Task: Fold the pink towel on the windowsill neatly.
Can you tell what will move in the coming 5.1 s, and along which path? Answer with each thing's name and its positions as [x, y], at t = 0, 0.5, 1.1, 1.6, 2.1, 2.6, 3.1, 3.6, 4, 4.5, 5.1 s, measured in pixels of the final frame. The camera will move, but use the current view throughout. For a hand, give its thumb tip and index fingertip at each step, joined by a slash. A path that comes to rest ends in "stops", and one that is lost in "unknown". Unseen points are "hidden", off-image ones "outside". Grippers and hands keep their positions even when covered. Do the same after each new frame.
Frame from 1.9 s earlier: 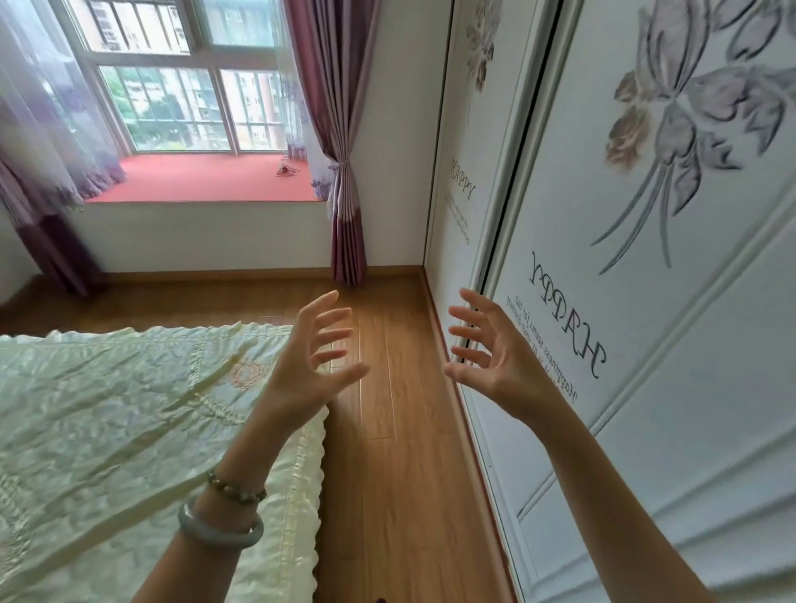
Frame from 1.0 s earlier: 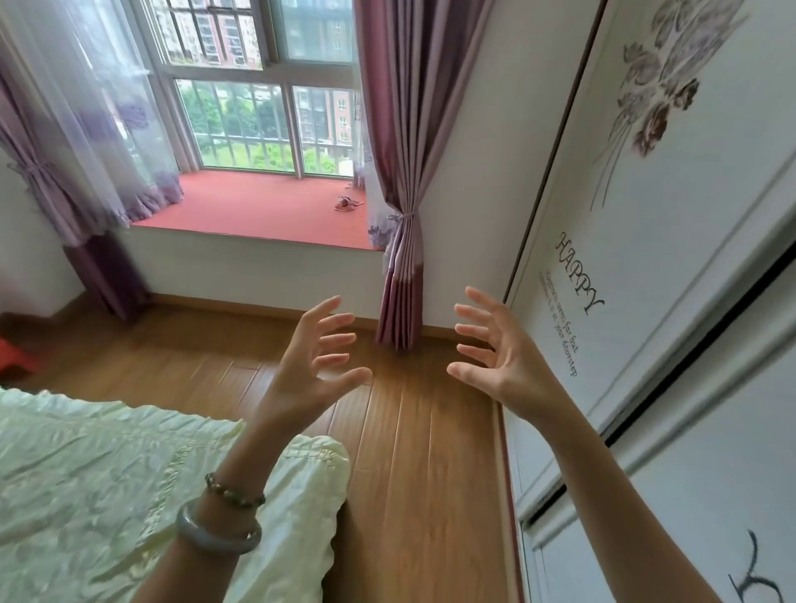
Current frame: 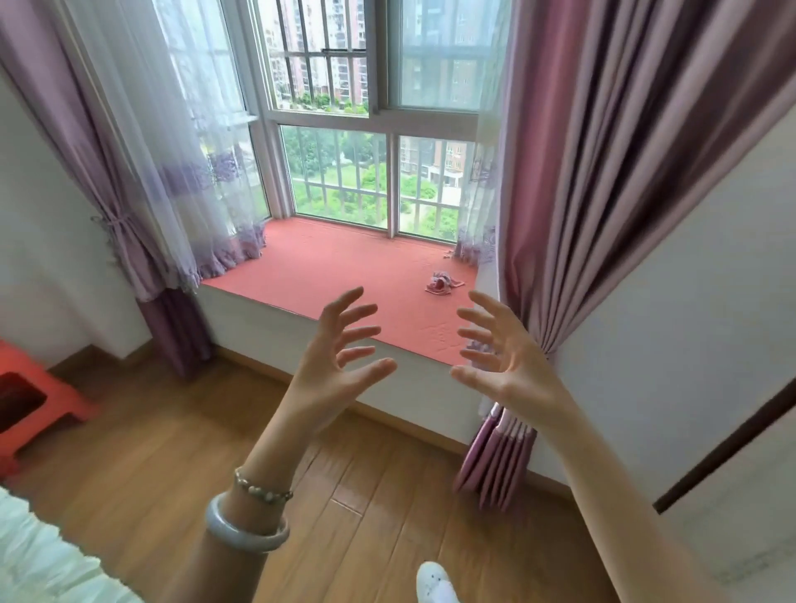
pink patterned towel: [442, 283] [442, 283] [442, 283] [442, 283] [442, 283] [442, 283] [443, 281] [438, 248] [423, 230] [414, 226] [398, 277]
left hand: [397, 363]/[364, 287] [397, 231]/[368, 197] [360, 199]/[348, 174] [375, 199]/[375, 183] [413, 235]/[417, 221] [424, 280]/[427, 274] [431, 286]/[432, 284] [422, 250]/[421, 246] [405, 230]/[409, 223] [389, 217]/[392, 217] [365, 278]/[368, 279]
right hand: [448, 371]/[466, 290] [423, 241]/[429, 194] [389, 205]/[400, 174] [407, 208]/[419, 182] [439, 236]/[448, 219] [446, 274]/[449, 266] [447, 285]/[446, 283] [451, 241]/[448, 238] [439, 212]/[438, 210] [446, 212]/[444, 211] [423, 289]/[421, 288]

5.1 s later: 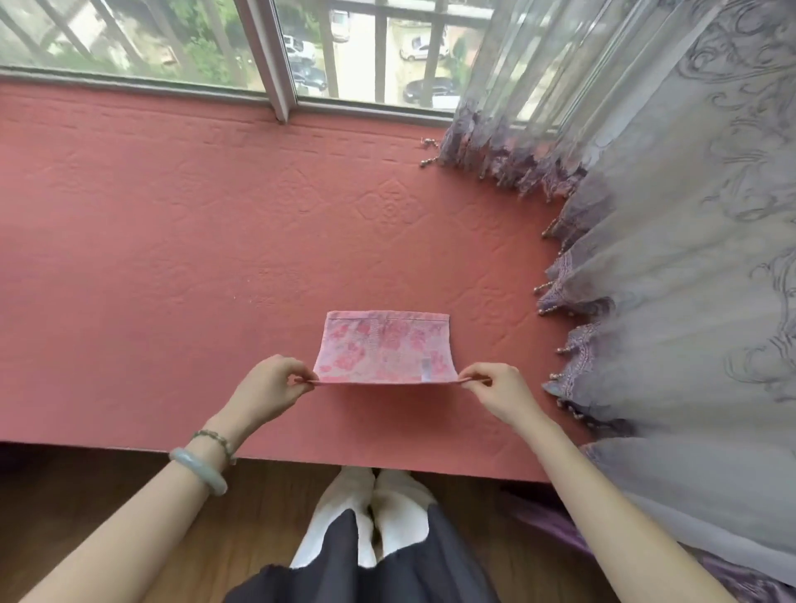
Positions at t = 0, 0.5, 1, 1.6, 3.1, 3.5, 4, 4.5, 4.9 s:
pink patterned towel: [386, 351] [385, 352] [386, 348] [383, 348] [346, 348] [355, 347] [353, 350] [364, 336] [430, 320]
left hand: [310, 387]/[316, 383] [321, 366]/[323, 363] [330, 315]/[330, 314] [436, 385]/[441, 368] [323, 365]/[303, 354] [335, 337]/[319, 331] [335, 347]/[338, 336] [340, 329]/[340, 315] [390, 338]/[406, 283]
right hand: [463, 386]/[456, 384] [454, 368]/[451, 364] [447, 322]/[447, 323] [446, 323]/[445, 319] [332, 311]/[337, 299] [371, 348]/[383, 341] [376, 353]/[368, 337] [398, 341]/[390, 312] [481, 346]/[465, 295]

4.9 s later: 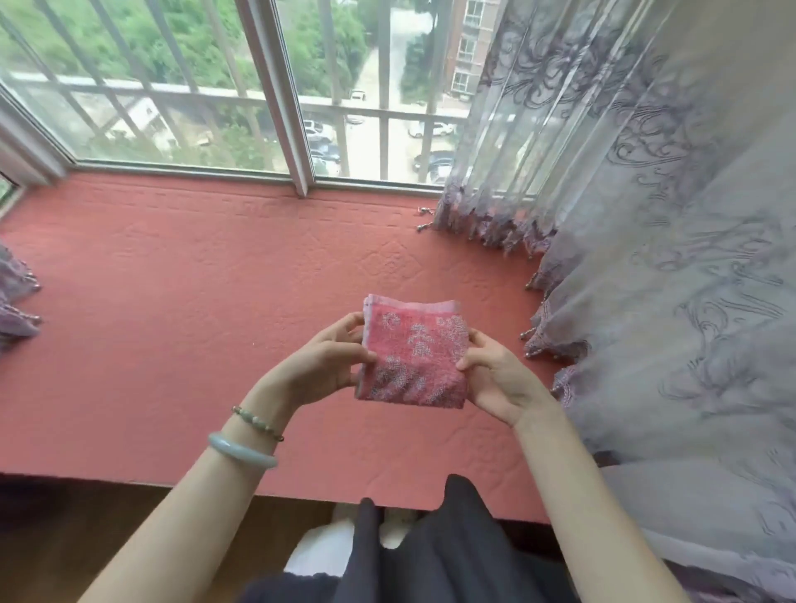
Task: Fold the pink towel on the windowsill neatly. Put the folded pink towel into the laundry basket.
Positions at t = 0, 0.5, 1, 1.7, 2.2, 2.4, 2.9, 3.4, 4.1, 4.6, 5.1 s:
pink patterned towel: [413, 353] [499, 419] outside hidden hidden hidden hidden hidden hidden hidden hidden
left hand: [377, 362]/[391, 322] [441, 408]/[484, 362] outside unknown
right hand: [452, 371]/[439, 331] [547, 474]/[546, 404] outside unknown

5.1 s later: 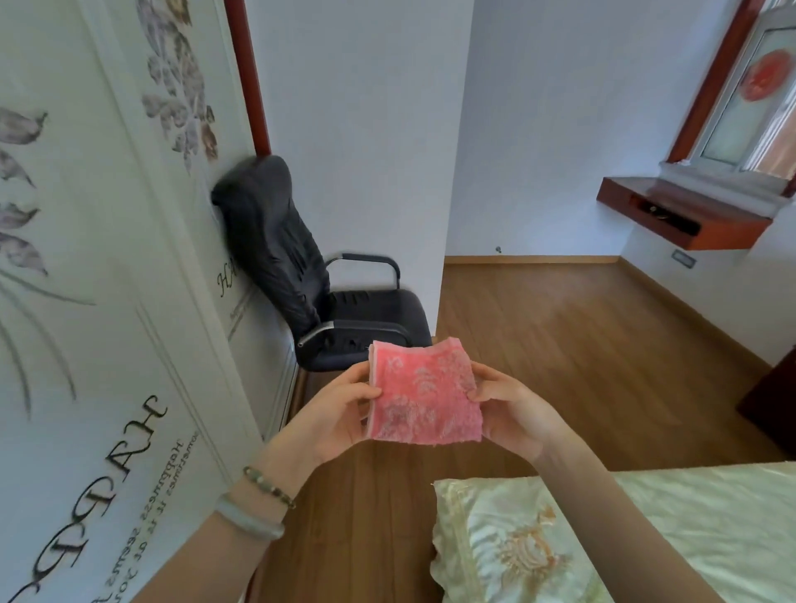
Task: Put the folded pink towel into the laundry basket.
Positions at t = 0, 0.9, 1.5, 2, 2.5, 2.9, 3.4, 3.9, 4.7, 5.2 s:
pink patterned towel: [424, 392] [472, 256] [558, 231] [630, 218] [697, 196] [743, 200] outside outside outside outside
left hand: [384, 394]/[394, 368] [452, 247]/[462, 241] [541, 223]/[552, 218] [614, 210]/[625, 207] [683, 189]/[696, 187] [729, 193]/[742, 192] outside outside outside outside
right hand: [461, 397]/[434, 370] [484, 253]/[488, 249] [570, 230]/[573, 226] [642, 216]/[645, 215] [709, 197]/[709, 193] [754, 199]/[754, 198] outside outside outside outside

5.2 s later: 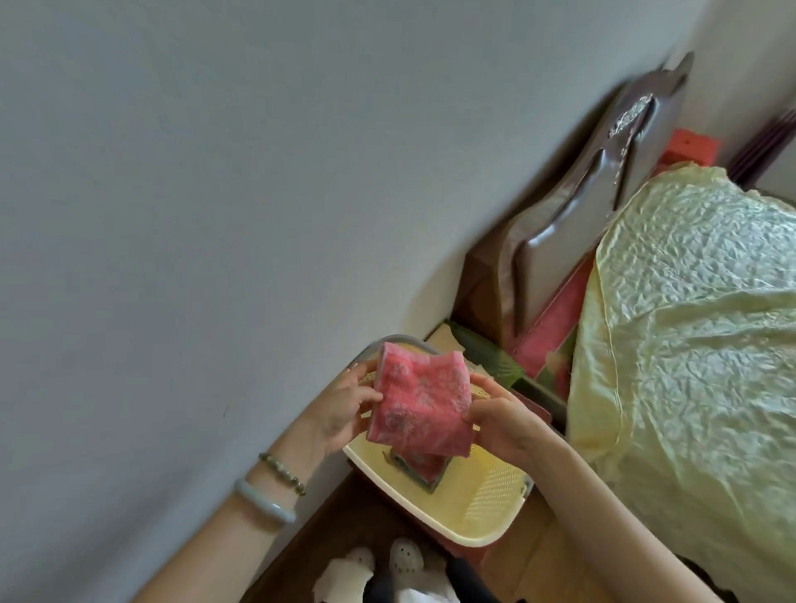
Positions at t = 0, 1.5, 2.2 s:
pink patterned towel: [422, 402] [425, 441] [424, 449]
left hand: [385, 395]/[398, 364] [415, 427]/[420, 419] [400, 448]/[416, 411]
right hand: [460, 422]/[448, 380] [431, 444]/[447, 438] [433, 472]/[455, 439]

